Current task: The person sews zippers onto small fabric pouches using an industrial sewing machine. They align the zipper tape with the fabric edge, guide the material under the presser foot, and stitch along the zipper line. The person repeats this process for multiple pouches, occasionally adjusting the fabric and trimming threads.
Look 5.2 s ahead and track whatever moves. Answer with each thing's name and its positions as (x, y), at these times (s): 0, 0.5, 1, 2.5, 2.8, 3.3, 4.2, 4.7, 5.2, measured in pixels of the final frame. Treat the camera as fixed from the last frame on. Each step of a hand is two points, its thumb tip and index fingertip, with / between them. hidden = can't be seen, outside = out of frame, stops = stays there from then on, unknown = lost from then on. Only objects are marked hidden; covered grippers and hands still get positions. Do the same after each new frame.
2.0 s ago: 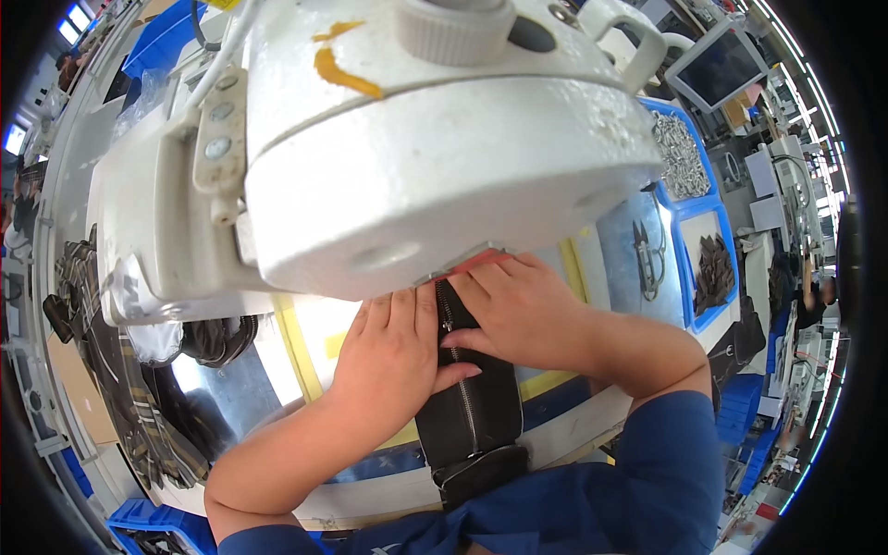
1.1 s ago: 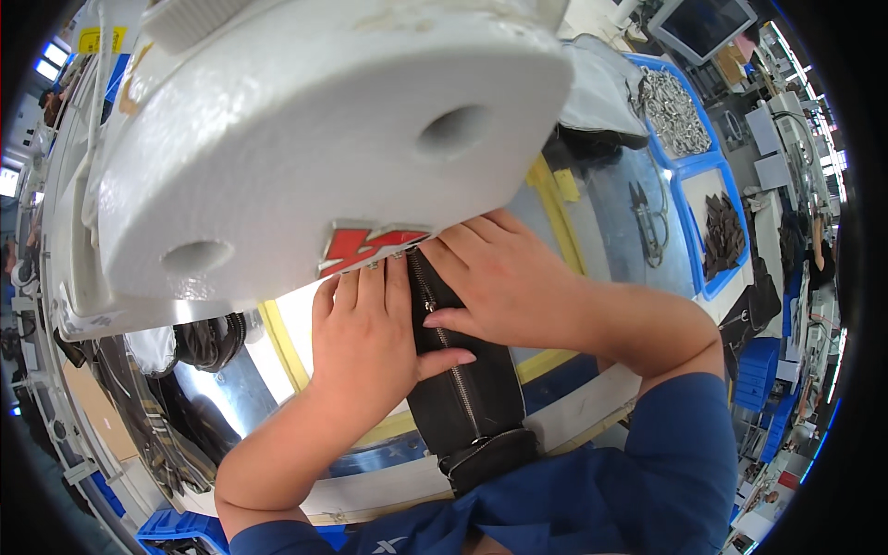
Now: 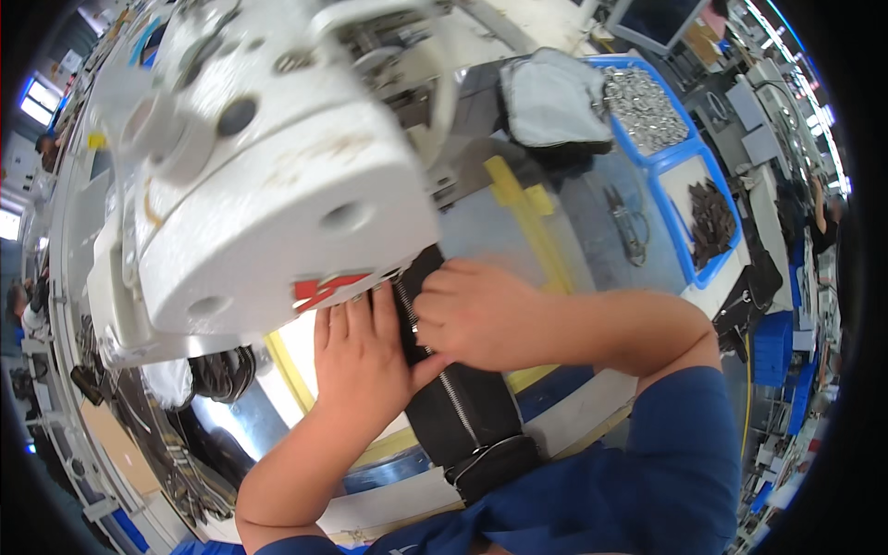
black zippered pouch panel: (455, 398) (462, 397) (447, 395) (447, 395) (447, 395) (461, 395) (463, 379) (457, 382) (453, 385)
gray-lined fabric end piece: (555, 100) (555, 100) (490, 227) (440, 389) (431, 383) (397, 332) (372, 316) (396, 319) (411, 315)
left hand: (444, 359)/(379, 282) (428, 394)/(373, 290) (400, 352)/(370, 310) (396, 366)/(378, 355) (376, 330)/(363, 330) (347, 285)/(335, 270) (332, 283)/(319, 267) (353, 279)/(346, 261) (346, 289)/(342, 266)
right hand: (438, 349)/(439, 327) (459, 355)/(455, 343) (543, 299)/(540, 288) (438, 357)/(432, 342) (420, 321)/(427, 312) (401, 255)/(413, 250) (394, 256)/(405, 251) (404, 254)/(420, 244) (404, 241)/(419, 229)

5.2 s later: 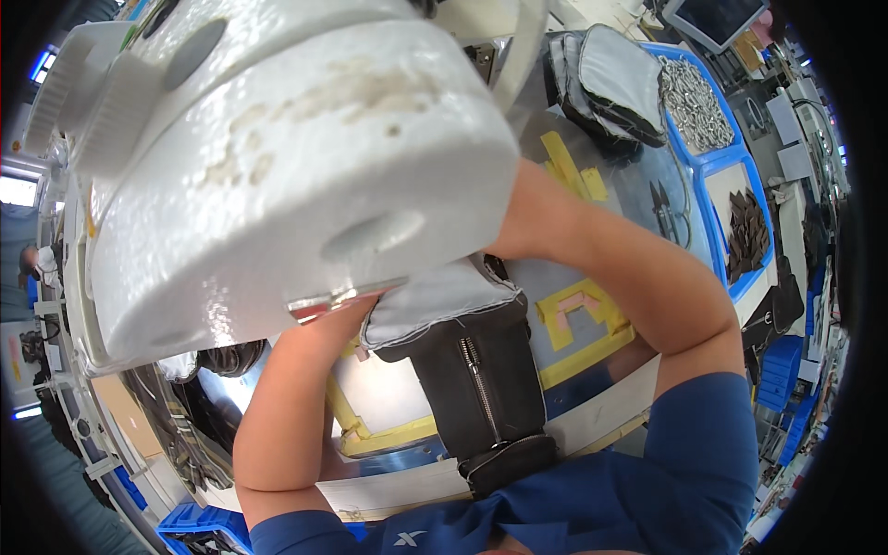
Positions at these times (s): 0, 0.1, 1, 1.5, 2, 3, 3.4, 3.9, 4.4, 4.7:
black zippered pouch panel: (479, 382) (478, 380) (480, 381) (480, 380) (487, 393) (476, 402) (477, 405) (480, 405) (488, 401) (495, 398)
gray-lined fabric end piece: (437, 297) (439, 296) (444, 298) (449, 293) (466, 311) (461, 300) (463, 299) (457, 293) (472, 295) (481, 290)
left hand: (369, 262)/(367, 237) (368, 264)/(366, 238) (368, 265)/(364, 228) (371, 272)/(369, 238) (446, 380)/(441, 316) (443, 372)/(440, 310) (437, 366)/(437, 314) (438, 371)/(436, 312) (452, 375)/(482, 306) (469, 369)/(500, 301)
right hand: (437, 216)/(453, 204) (437, 216)/(453, 204) (445, 216)/(465, 208) (446, 218)/(465, 211) (451, 225)/(474, 223) (455, 228)/(433, 216) (447, 228)/(414, 207) (440, 228)/(407, 204) (454, 211)/(438, 192) (458, 210)/(441, 187)

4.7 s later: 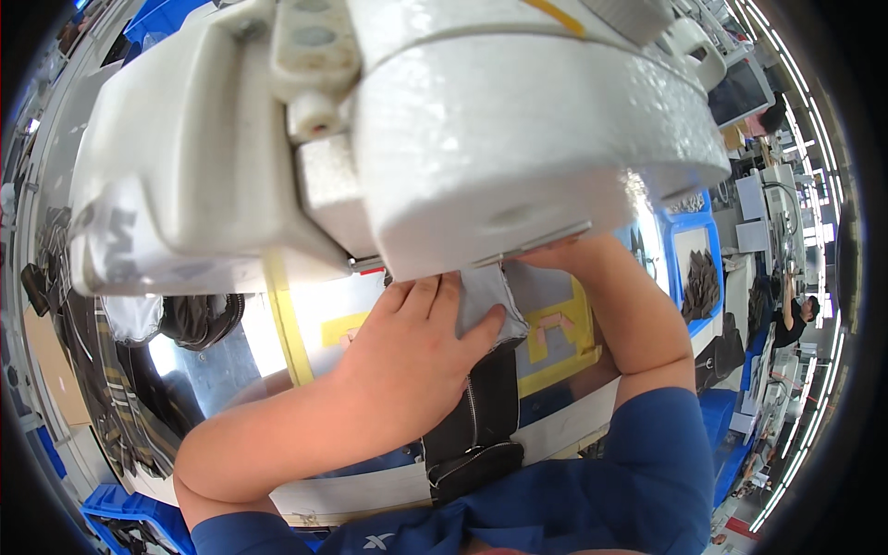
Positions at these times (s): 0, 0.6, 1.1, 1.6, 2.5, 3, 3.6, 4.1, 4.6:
black zippered pouch panel: (476, 402) (494, 409) (565, 485) (804, 379) (694, 372) (709, 385) stops
gray-lined fabric end piece: (481, 296) (480, 283) (496, 326) hidden (767, 344) hidden hidden hidden hidden
black zipper panel with plaid ends: hidden hidden hidden hidden hidden hidden (98, 257) (94, 447) (488, 404)
left hand: (455, 372)/(499, 308) (438, 356)/(475, 309) (444, 365)/(447, 344) (449, 320)/(449, 276) (444, 325)/(458, 292) (436, 380)/(436, 340) (116, 328)/(111, 328) (94, 517)/(65, 472) (504, 420)/(508, 322)
right hand: (471, 218)/(460, 193) (498, 232)/(492, 218) (536, 313)/(544, 275) unknown

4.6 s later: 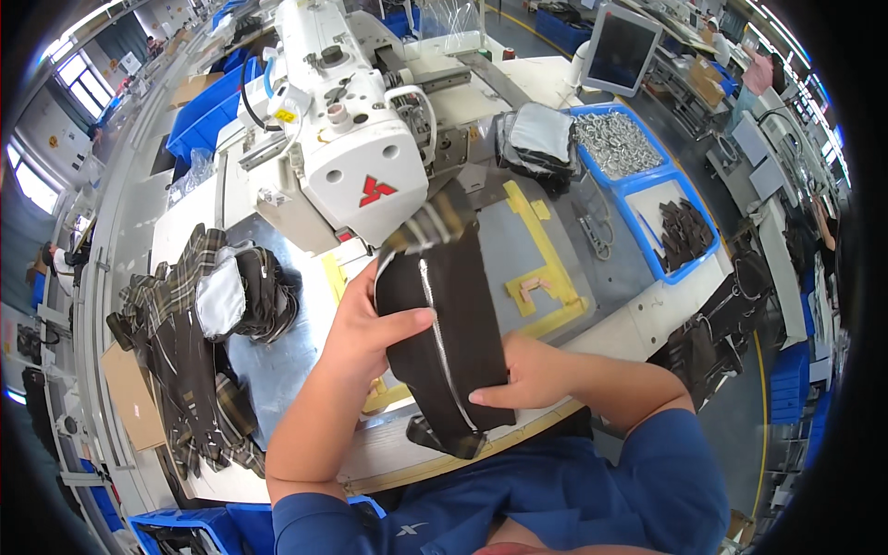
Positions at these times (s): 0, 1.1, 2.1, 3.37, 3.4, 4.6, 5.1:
black zipper panel with plaid ends: (438, 326) (457, 327) (434, 330) (424, 332) (420, 331) (424, 353) (420, 347)
left hand: (429, 314)/(426, 261) (453, 347)/(457, 327) (416, 380)/(440, 368) (404, 363)/(420, 362) (402, 361)/(417, 359) (430, 383)/(435, 400) (418, 378)/(425, 380)
right hand: (474, 394)/(446, 373) (456, 281)/(430, 242) (440, 344)/(417, 288) (441, 328)/(425, 232) (449, 329)/(430, 226) (458, 357)/(457, 354) (459, 365)/(447, 346)

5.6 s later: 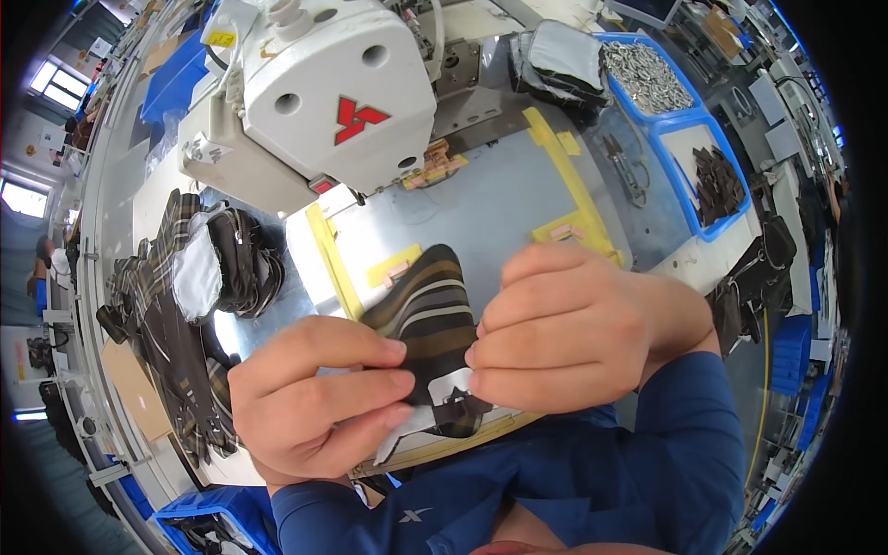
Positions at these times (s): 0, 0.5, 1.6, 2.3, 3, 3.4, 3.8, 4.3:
black zipper panel with plaid ends: (436, 347) (433, 353) (443, 344) (451, 334) (490, 293) stops
left hand: (420, 414)/(406, 378) (418, 391)/(425, 385) (444, 386)/(441, 383) (444, 367)/(445, 353) (445, 266)/(406, 215) (483, 288)/(447, 206) stops
right hand: (497, 384)/(494, 368) (495, 389)/(492, 375) (498, 393)/(494, 377) (495, 364)/(487, 354) (461, 197)/(470, 187) (456, 190)/(477, 181) (467, 182)/(488, 185) (470, 224)/(462, 193)

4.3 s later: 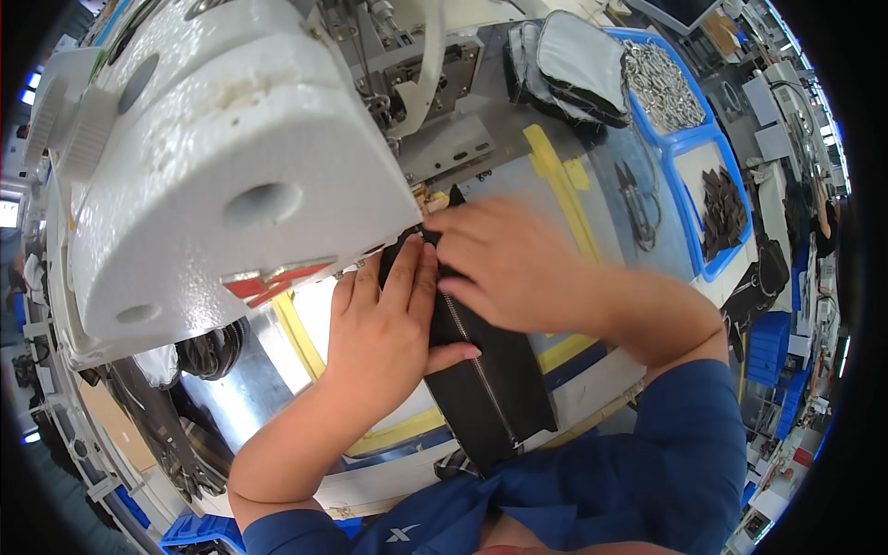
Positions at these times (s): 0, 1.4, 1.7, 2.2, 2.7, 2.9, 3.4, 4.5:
black zipper panel with plaid ends: (479, 361) (464, 349) (472, 349) (482, 356) (483, 356) (483, 356) (485, 358) (478, 354)
small dark brown tab: hidden (702, 178) (584, 174) (443, 234) (435, 245) (435, 248) (436, 249) (427, 249)
left hand: (467, 351)/(423, 255) (455, 326)/(421, 247) (465, 339)/(436, 268) (477, 354)/(452, 285) (477, 356)/(451, 287) (477, 357)/(451, 286) (477, 355)/(451, 291) (449, 327)/(424, 265)
right hand: (454, 279)/(445, 241) (704, 179)/(706, 174) (593, 180)/(597, 178) (456, 246)/(455, 233) (457, 258)/(440, 239) (457, 259)/(439, 240) (458, 258)/(437, 240) (473, 269)/(454, 259)

